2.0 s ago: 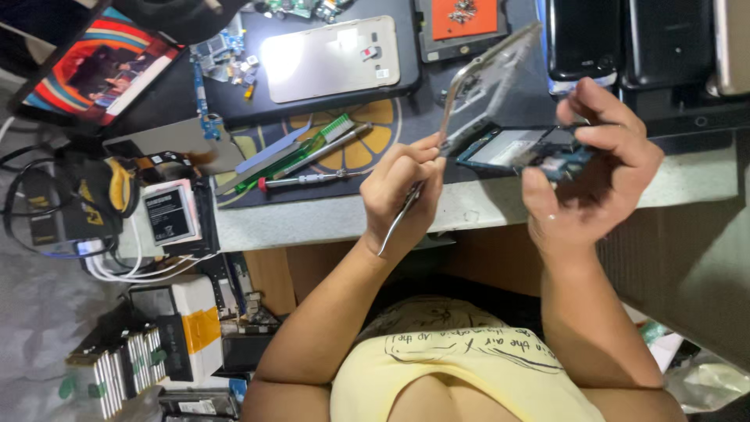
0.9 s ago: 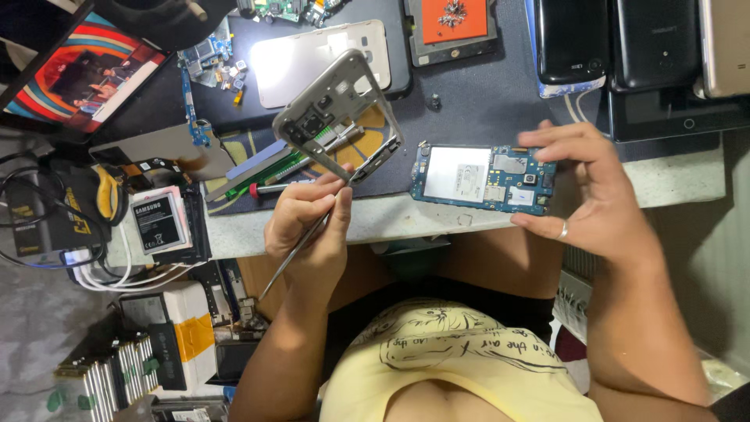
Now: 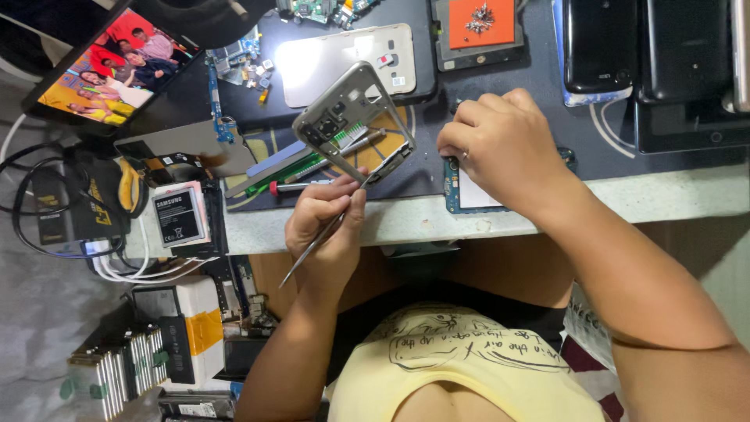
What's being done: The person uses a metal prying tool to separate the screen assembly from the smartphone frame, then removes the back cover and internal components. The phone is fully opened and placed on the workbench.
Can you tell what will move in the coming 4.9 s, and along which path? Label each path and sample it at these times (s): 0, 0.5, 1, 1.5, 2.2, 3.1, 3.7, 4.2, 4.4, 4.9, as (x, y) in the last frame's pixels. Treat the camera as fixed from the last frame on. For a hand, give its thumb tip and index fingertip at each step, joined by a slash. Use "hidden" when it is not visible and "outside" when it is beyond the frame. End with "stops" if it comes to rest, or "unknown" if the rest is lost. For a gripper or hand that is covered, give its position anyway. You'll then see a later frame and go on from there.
thin metal prying tool: (323, 234) (324, 236) (328, 237) (329, 235) (331, 233) (342, 240) (311, 226) (313, 227) (315, 256) (316, 281)
silver phone midframe: (354, 124) (364, 123) (368, 127) (363, 129) (360, 128) (367, 121) (354, 117) (347, 117) (329, 138) (321, 156)
phone body with blue circuit board: (504, 179) (504, 179) (504, 179) (504, 179) (504, 179) (504, 179) (504, 179) (451, 168) (447, 173) (483, 154)
tiny dark phone component: (455, 107) (468, 104) (482, 101) (496, 118) (544, 128) (540, 187) hidden hidden hidden hidden
left hand: (361, 197)/(349, 204) (366, 195)/(350, 203) (371, 197)/(355, 203) (369, 195)/(353, 203) (371, 195)/(353, 203) (379, 195)/(362, 204) (359, 195)/(344, 201) (356, 193)/(341, 200) (344, 215)/(330, 221) (336, 229)/(327, 238)
right hand: (454, 147)/(450, 149) (454, 116)/(464, 114) (489, 95)/(484, 94) (505, 113)/(497, 109) (557, 132)/(554, 118) (549, 193)/(546, 178) (439, 252)/(429, 237) (467, 213)/(451, 202) (491, 201)/(474, 191) (442, 257)/(430, 242)

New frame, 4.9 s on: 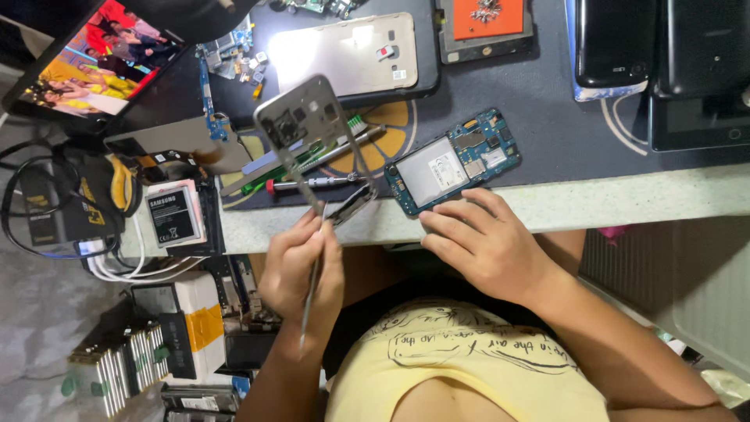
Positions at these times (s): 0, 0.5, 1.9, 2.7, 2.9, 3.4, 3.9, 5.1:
thin metal prying tool: (313, 281) (317, 262) (419, 242) (388, 241) (385, 241) (379, 236) (368, 225) (390, 213)
silver phone midframe: (314, 150) (317, 128) (537, 172) hidden hidden hidden hidden hidden
phone body with blue circuit board: (452, 162) (452, 162) (452, 162) (452, 162) (452, 162) (452, 162) (452, 162) (473, 154)
left hand: (332, 226)/(323, 236) (336, 218)/(324, 230) (448, 235)/(443, 240) (423, 201)/(404, 214) (421, 201)/(402, 212) (415, 197)/(399, 197) (391, 191)/(386, 184) (400, 192)/(403, 177)
right hand: (443, 252)/(430, 237) (439, 229)/(434, 218) (558, 205)/(556, 199) (576, 315)/(585, 300) (569, 304)/(577, 293) (556, 296)/(558, 295) (526, 201)/(553, 136) (493, 197)/(528, 118)

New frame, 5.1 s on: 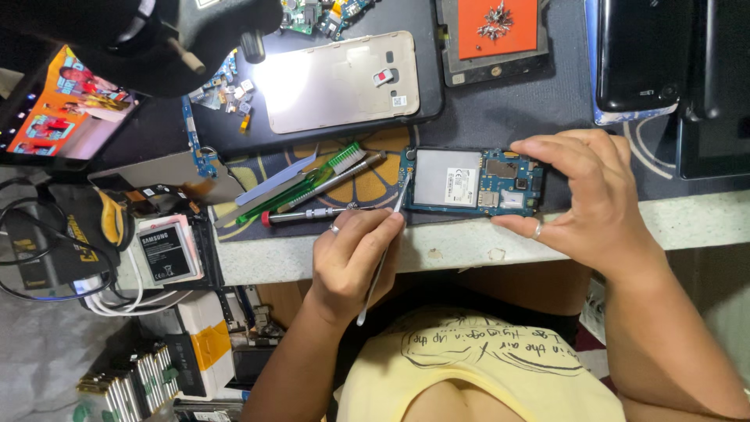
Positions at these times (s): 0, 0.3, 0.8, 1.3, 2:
right hand: (495, 223)/(533, 148) (499, 223)/(531, 144) (507, 217)/(541, 141) stops

